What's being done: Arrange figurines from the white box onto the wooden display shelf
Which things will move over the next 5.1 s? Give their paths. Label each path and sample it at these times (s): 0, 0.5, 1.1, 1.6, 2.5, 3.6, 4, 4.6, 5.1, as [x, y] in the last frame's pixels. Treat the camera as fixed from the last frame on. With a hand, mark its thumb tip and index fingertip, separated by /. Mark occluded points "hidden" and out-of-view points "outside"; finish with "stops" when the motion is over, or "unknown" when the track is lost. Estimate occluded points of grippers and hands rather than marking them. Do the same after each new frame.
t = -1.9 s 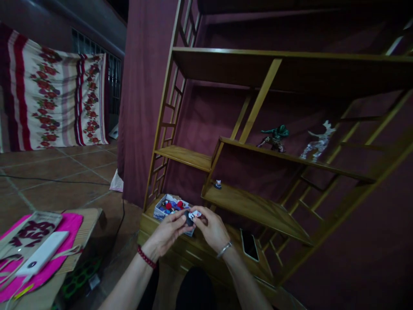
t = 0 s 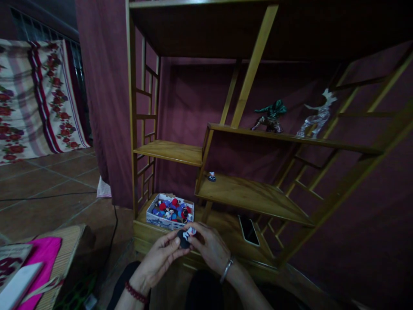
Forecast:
small white cat figurine on a dark round base: [187, 236] [189, 233] [189, 227] [188, 228] stops
left hand: [180, 238]/[187, 230] [183, 235]/[189, 228] [181, 230]/[186, 227] [180, 227]/[187, 230] stops
right hand: [191, 237]/[183, 230] [193, 234]/[186, 226] [191, 232]/[189, 223] [190, 232]/[187, 225] [191, 231]/[187, 224] [191, 230]/[188, 223] [190, 230]/[187, 224] stops

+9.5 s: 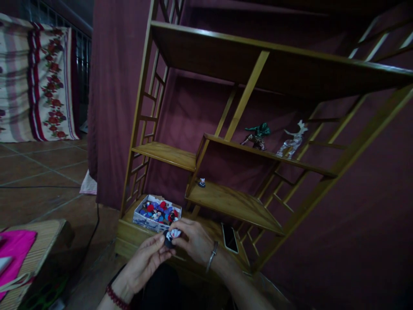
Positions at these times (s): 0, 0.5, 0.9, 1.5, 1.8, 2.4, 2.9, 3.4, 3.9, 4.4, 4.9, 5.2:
small white cat figurine on a dark round base: [171, 237] [168, 242] [172, 246] [184, 259] [189, 268] [191, 263] [186, 235] [186, 230] [190, 220] [191, 221] [190, 226] [194, 225]
left hand: [165, 239]/[171, 238] [164, 245]/[170, 244] [170, 248]/[175, 245] [178, 261]/[183, 262] [183, 269]/[189, 268] [190, 266]/[196, 261] [183, 238]/[185, 235] [183, 231]/[187, 227] [186, 223]/[189, 218] [188, 225]/[191, 218] [190, 229]/[192, 223] [193, 228]/[195, 222]
right hand: [173, 241]/[168, 235] [169, 243]/[165, 240] [174, 246]/[172, 244] [185, 263]/[176, 250] [190, 270]/[183, 261] [192, 264]/[187, 258] [187, 242]/[181, 229] [187, 234]/[182, 229] [192, 222]/[186, 212] [192, 224]/[186, 216] [190, 225]/[186, 225] [195, 227]/[190, 218]

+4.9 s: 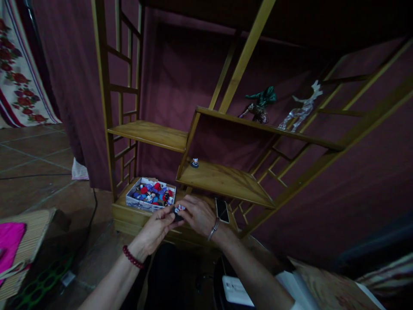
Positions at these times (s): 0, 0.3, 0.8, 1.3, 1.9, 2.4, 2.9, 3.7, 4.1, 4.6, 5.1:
small white cat figurine on a dark round base: [179, 211] [184, 209] [188, 208] [193, 207] [204, 197] [210, 187] [213, 177] [211, 167] [209, 166] stops
left hand: [178, 215]/[181, 208] [182, 213]/[185, 206] [185, 212]/[190, 206] [191, 210]/[194, 204] [201, 201]/[204, 194] [207, 191]/[209, 186] [210, 179]/[211, 176] [202, 174]/[201, 166] stops
right hand: [178, 210]/[175, 210] [185, 211]/[179, 202] [189, 209]/[184, 201] [194, 206]/[190, 201] [205, 200]/[202, 192] [210, 195]/[208, 186] [211, 182]/[211, 176] [208, 171]/[210, 167] [206, 169]/[207, 166] stops

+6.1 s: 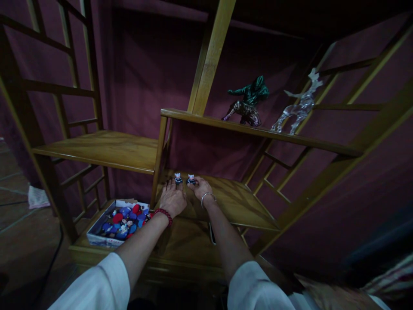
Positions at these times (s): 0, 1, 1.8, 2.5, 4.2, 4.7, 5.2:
left hand: [184, 194]/[181, 183] [183, 194]/[180, 183] [175, 227]/[183, 213] [137, 270]/[148, 250] [123, 230]/[125, 221] stops
right hand: [189, 184]/[191, 180] [190, 184]/[192, 179] [193, 198]/[191, 195] [148, 239]/[142, 237] [136, 228]/[131, 220] unknown

